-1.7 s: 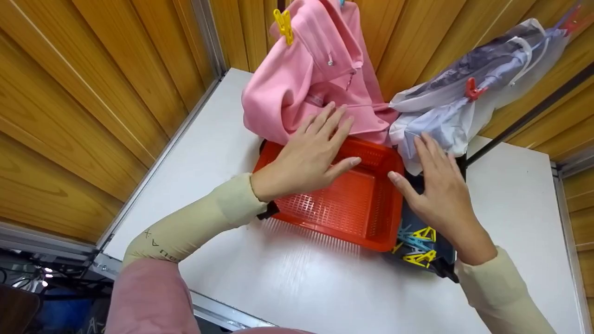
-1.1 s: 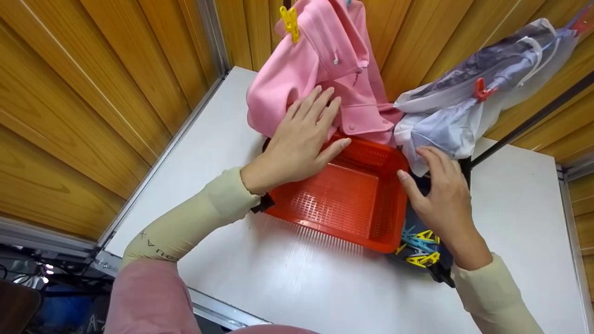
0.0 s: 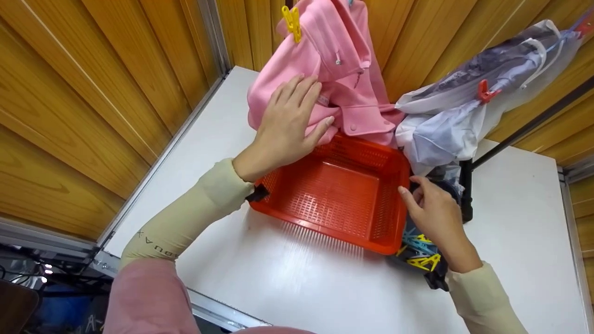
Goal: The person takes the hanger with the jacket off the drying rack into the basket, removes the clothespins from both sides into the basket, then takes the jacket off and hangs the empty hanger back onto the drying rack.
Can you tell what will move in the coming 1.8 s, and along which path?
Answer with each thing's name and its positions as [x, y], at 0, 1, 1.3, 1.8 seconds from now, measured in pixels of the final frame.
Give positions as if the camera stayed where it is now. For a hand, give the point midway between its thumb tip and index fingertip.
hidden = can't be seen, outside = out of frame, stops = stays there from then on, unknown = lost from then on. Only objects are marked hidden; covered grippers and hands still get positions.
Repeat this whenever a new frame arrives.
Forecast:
left hand: [331, 104] [308, 76] [302, 69] [296, 72]
right hand: [408, 187] [408, 200] stops

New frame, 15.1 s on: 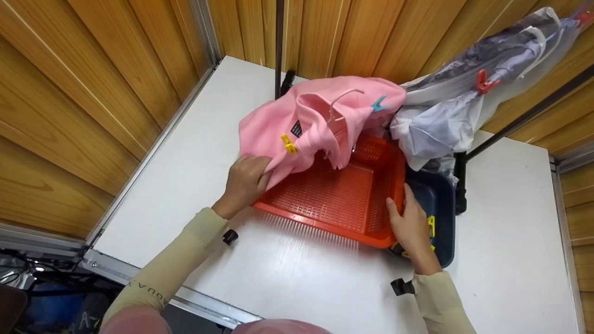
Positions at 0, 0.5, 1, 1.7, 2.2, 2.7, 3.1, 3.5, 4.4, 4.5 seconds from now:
right hand: [403, 193] [405, 190] [400, 184] [394, 166] [391, 158] [387, 152] [386, 147] [385, 144] [389, 129] [388, 127]

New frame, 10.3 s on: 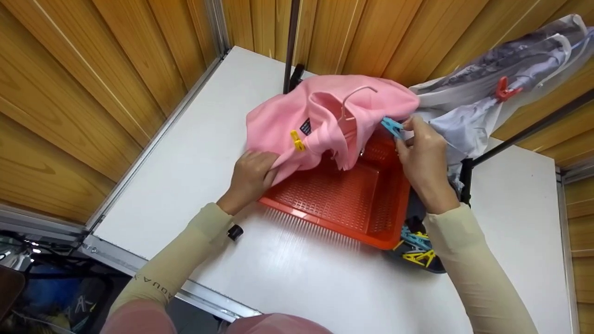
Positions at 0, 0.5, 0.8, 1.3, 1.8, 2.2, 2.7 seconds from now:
light blue clothespin: [393, 127] [395, 130] [396, 132] [397, 135] [401, 143] [403, 148] [408, 156]
right hand: [407, 135] [409, 136] [410, 138] [411, 143] [411, 153] [413, 160] [416, 169]

